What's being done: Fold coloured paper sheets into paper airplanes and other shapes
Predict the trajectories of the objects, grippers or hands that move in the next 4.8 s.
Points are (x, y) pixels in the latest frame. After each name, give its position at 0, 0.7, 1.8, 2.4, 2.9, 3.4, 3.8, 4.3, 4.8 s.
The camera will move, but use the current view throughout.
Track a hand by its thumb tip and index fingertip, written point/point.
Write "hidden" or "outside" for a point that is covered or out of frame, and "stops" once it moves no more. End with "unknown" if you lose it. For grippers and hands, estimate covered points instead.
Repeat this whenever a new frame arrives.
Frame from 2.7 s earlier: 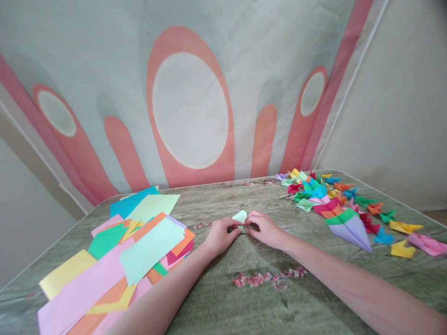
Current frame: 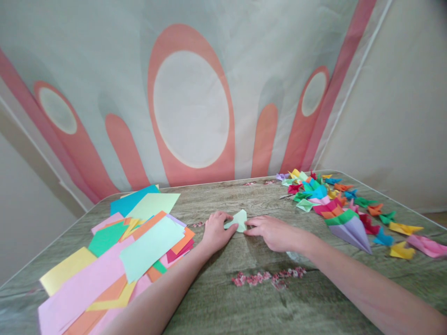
left hand: (235, 225)/(233, 220) (237, 230)/(235, 221) (243, 243)/(244, 232) (236, 240)/(234, 235) (239, 243)/(238, 228) (247, 248)/(245, 236) (247, 250)/(246, 234) (245, 248)/(247, 241) (238, 221)/(241, 221)
right hand: (262, 238)/(244, 235) (261, 237)/(244, 235) (257, 239)/(244, 237) (254, 243)/(244, 240) (253, 243)/(243, 240) (257, 230)/(244, 233) (257, 242)/(243, 233) (262, 234)/(246, 237) (248, 231)/(243, 230)

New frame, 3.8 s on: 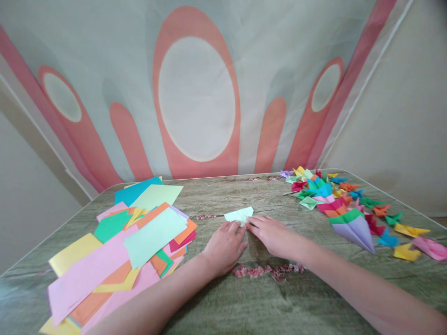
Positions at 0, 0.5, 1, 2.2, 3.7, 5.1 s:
left hand: (249, 244)/(248, 228) (247, 241)/(248, 235) (239, 215)/(242, 215) (241, 220)/(237, 221) (240, 219)/(238, 221) (234, 221)/(235, 221)
right hand: (258, 236)/(245, 227) (264, 229)/(247, 231) (250, 226)/(245, 224) (250, 224)/(242, 218) (244, 227)/(244, 225) (248, 225)/(240, 224)

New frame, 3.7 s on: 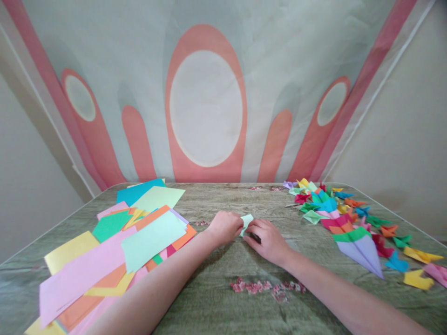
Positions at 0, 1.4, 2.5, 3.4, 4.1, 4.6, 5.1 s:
left hand: (242, 228)/(239, 230) (234, 230)/(235, 230) (241, 232)/(241, 234) (245, 240)/(249, 231) (242, 239)/(250, 229) (243, 238)/(250, 229) (240, 239)/(246, 232)
right hand: (245, 238)/(245, 235) (249, 236)/(241, 234) (252, 245)/(246, 240) (259, 233)/(250, 231) (264, 230)/(254, 227) (267, 225)/(255, 220) (257, 232)/(246, 228)

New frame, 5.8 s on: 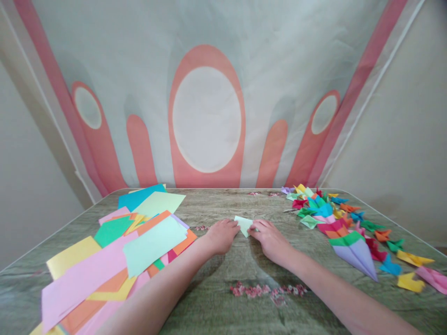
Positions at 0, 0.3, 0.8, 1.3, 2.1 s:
left hand: (230, 240)/(241, 231) (230, 236)/(240, 230) (246, 241)/(244, 232) (240, 238)/(240, 241) (245, 234)/(245, 236)

